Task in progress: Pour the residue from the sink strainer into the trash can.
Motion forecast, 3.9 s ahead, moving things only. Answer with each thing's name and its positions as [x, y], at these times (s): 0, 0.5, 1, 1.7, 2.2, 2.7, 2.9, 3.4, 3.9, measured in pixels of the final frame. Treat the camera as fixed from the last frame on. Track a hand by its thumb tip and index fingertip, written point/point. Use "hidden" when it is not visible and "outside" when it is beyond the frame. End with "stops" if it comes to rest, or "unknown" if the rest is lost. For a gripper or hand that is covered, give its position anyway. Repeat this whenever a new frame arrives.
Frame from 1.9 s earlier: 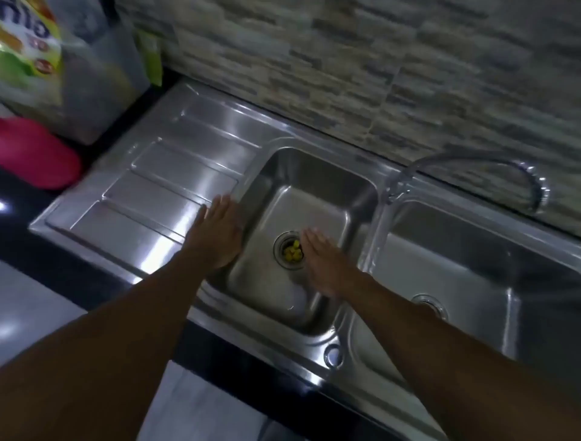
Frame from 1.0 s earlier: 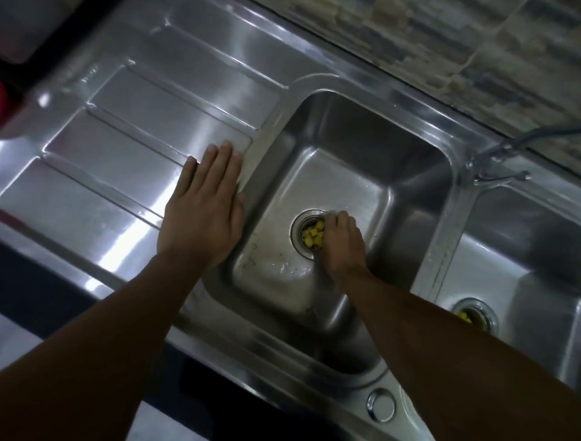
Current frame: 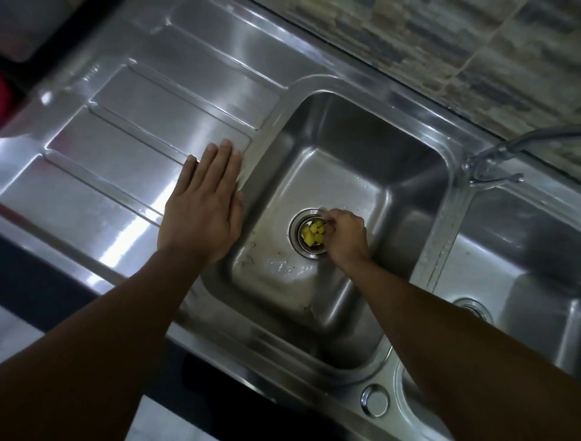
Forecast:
small metal sink strainer basket: [313, 233] [287, 265] [284, 267] [403, 280] [480, 353] [424, 341] [416, 338] [420, 338] [424, 341]
left hand: [242, 192]/[234, 151] [242, 192]/[234, 151] [241, 194]/[233, 152] [324, 293]/[317, 241] [452, 329]/[461, 279] [465, 295]/[473, 252] [461, 294]/[469, 251] [468, 291]/[471, 250] [471, 293]/[469, 252]
right hand: [333, 225]/[321, 213] [306, 253]/[297, 245] [287, 289]/[278, 240] [400, 314]/[424, 251] [472, 383]/[498, 332] [422, 367]/[435, 318] [417, 365]/[429, 316] [433, 356]/[441, 317] [470, 354]/[463, 339]

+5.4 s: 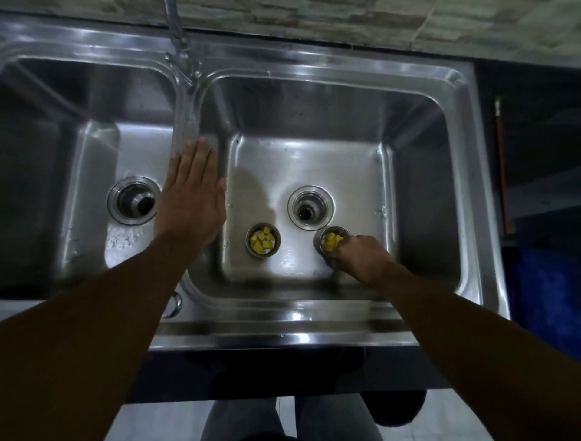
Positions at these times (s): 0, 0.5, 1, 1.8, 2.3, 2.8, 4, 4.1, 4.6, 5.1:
small metal sink strainer basket: [263, 240] [263, 240] [263, 240] [263, 240] [263, 240] [263, 240] [267, 239] [268, 238] [269, 236] [343, 249]
thin red paintbrush: [502, 166] [502, 166] [502, 166] [502, 166] [506, 147] [501, 152] [332, 251] [331, 251] [338, 222] [414, 266]
left hand: [221, 177]/[208, 144] [220, 177]/[207, 144] [218, 178]/[206, 144] [411, 198]/[405, 159] [469, 203]/[479, 163] [464, 208]/[472, 170] [269, 266]/[257, 215] [270, 261]/[262, 216] [276, 264]/[263, 218] [355, 290]/[340, 225]
right hand: [332, 257]/[334, 250] [323, 259]/[318, 229] [316, 258]/[313, 223] [472, 190]/[467, 162] [519, 159]/[514, 147] [506, 154]/[503, 147] [321, 245]/[319, 241] [320, 245]/[315, 239] [346, 233]/[332, 222] [423, 269]/[412, 243]

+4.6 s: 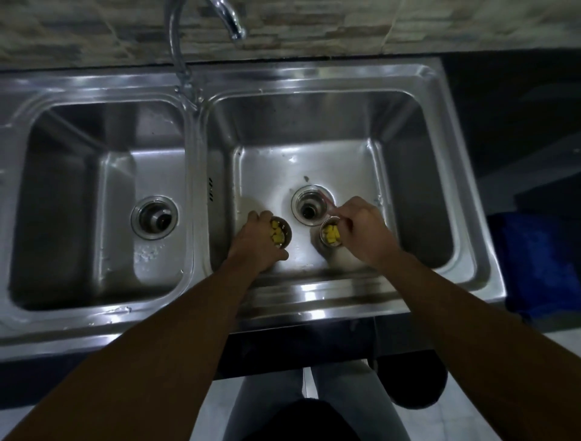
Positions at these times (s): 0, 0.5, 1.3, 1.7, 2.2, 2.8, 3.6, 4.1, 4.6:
small metal sink strainer basket: [278, 233] [344, 233] [537, 363] [531, 404] [487, 394] [456, 370] [449, 374] stops
thin red paintbrush: [338, 212] [410, 241] outside outside outside [481, 435] [466, 424] [472, 431] [477, 428]
left hand: [287, 257]/[271, 217] [359, 267]/[339, 212] [554, 412]/[544, 339] outside/[550, 386] [485, 419]/[498, 375] [452, 386]/[466, 356] [445, 389]/[461, 361] [448, 389]/[464, 361] [447, 387]/[467, 363]
right hand: [346, 220]/[332, 212] [416, 241]/[403, 219] outside outside [537, 439]/[539, 423] [477, 406]/[480, 396] [468, 400]/[465, 393] stops

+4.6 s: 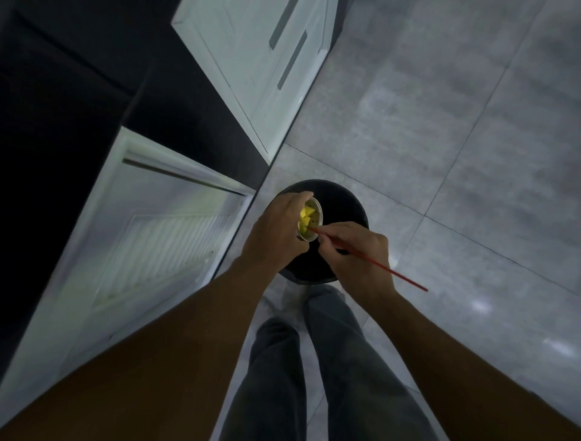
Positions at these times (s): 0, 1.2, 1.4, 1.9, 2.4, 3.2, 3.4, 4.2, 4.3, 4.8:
small metal sink strainer basket: [309, 219] [300, 223] [299, 224] [301, 222] [307, 225] [313, 231] [312, 230] [309, 227] [309, 230] [306, 231]
thin red paintbrush: [362, 256] [358, 257] [367, 265] [377, 269] [376, 265] [368, 265] [377, 270] [364, 266] [360, 261] [361, 262]
left hand: [313, 242]/[307, 191] [304, 245]/[297, 195] [303, 246]/[296, 196] [303, 244]/[298, 194] [310, 245]/[304, 197] [318, 250]/[310, 201] [316, 248]/[311, 200] [314, 247]/[305, 198] [313, 249]/[305, 202] [311, 250]/[305, 205]
right hand: [323, 235]/[318, 227] [322, 235]/[314, 231] [321, 242]/[315, 235] [334, 245]/[329, 239] [339, 237]/[333, 231] [330, 242]/[323, 238] [340, 241]/[334, 237] [323, 244]/[317, 238] [322, 240]/[316, 235] [319, 240]/[314, 235]

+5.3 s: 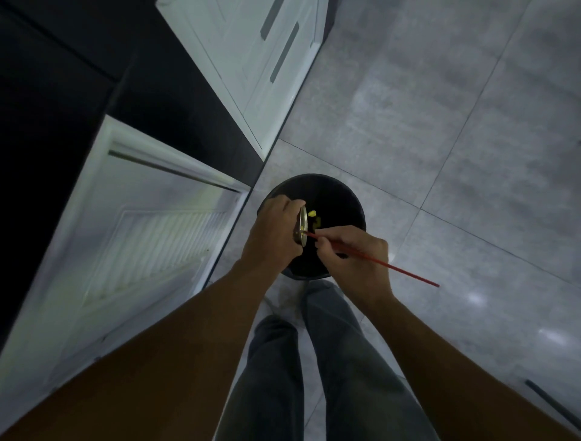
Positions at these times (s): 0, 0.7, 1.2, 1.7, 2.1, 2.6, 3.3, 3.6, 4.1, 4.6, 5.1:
small metal sink strainer basket: [300, 225] [304, 225] [304, 223] [299, 227] [284, 239] outside outside outside outside outside outside
thin red paintbrush: [367, 258] [365, 248] [368, 257] [373, 261] [376, 275] outside outside outside outside outside outside
left hand: [302, 245]/[300, 199] [303, 245]/[302, 198] [305, 243]/[302, 195] [304, 250]/[292, 193] [298, 270]/[274, 203] outside outside outside outside outside outside
right hand: [324, 237]/[316, 231] [325, 230]/[318, 224] [330, 236]/[324, 230] [338, 238]/[333, 229] [341, 245]/[332, 231] outside unknown

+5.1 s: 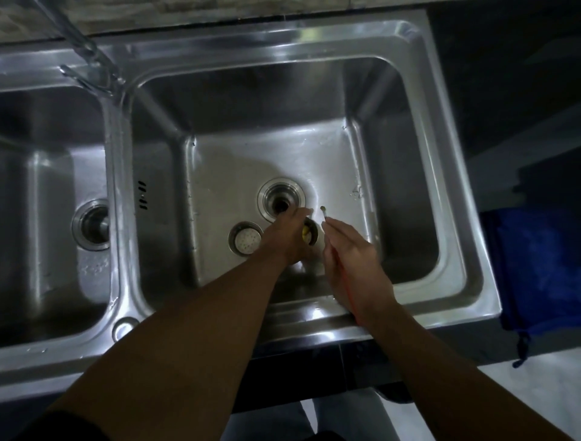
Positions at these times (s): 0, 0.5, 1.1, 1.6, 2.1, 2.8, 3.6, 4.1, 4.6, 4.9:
small metal sink strainer basket: [307, 233] [296, 231] [381, 262] outside [506, 399] [464, 383] [441, 387] [436, 385] stops
thin red paintbrush: [342, 266] [340, 266] [459, 364] outside outside outside outside outside outside outside
left hand: [313, 252]/[308, 210] [308, 254]/[294, 212] [386, 297]/[382, 237] outside [500, 426]/[523, 382] [452, 399]/[477, 371] [432, 400]/[451, 377] [427, 398]/[447, 374] [424, 398]/[442, 374] [426, 398]/[441, 373]
right hand: [328, 242]/[325, 223] [320, 242]/[319, 224] [447, 319]/[449, 287] outside outside [497, 435]/[497, 422] [461, 427]/[461, 418] [463, 429]/[464, 422] [466, 432]/[469, 425] [456, 422]/[456, 414]

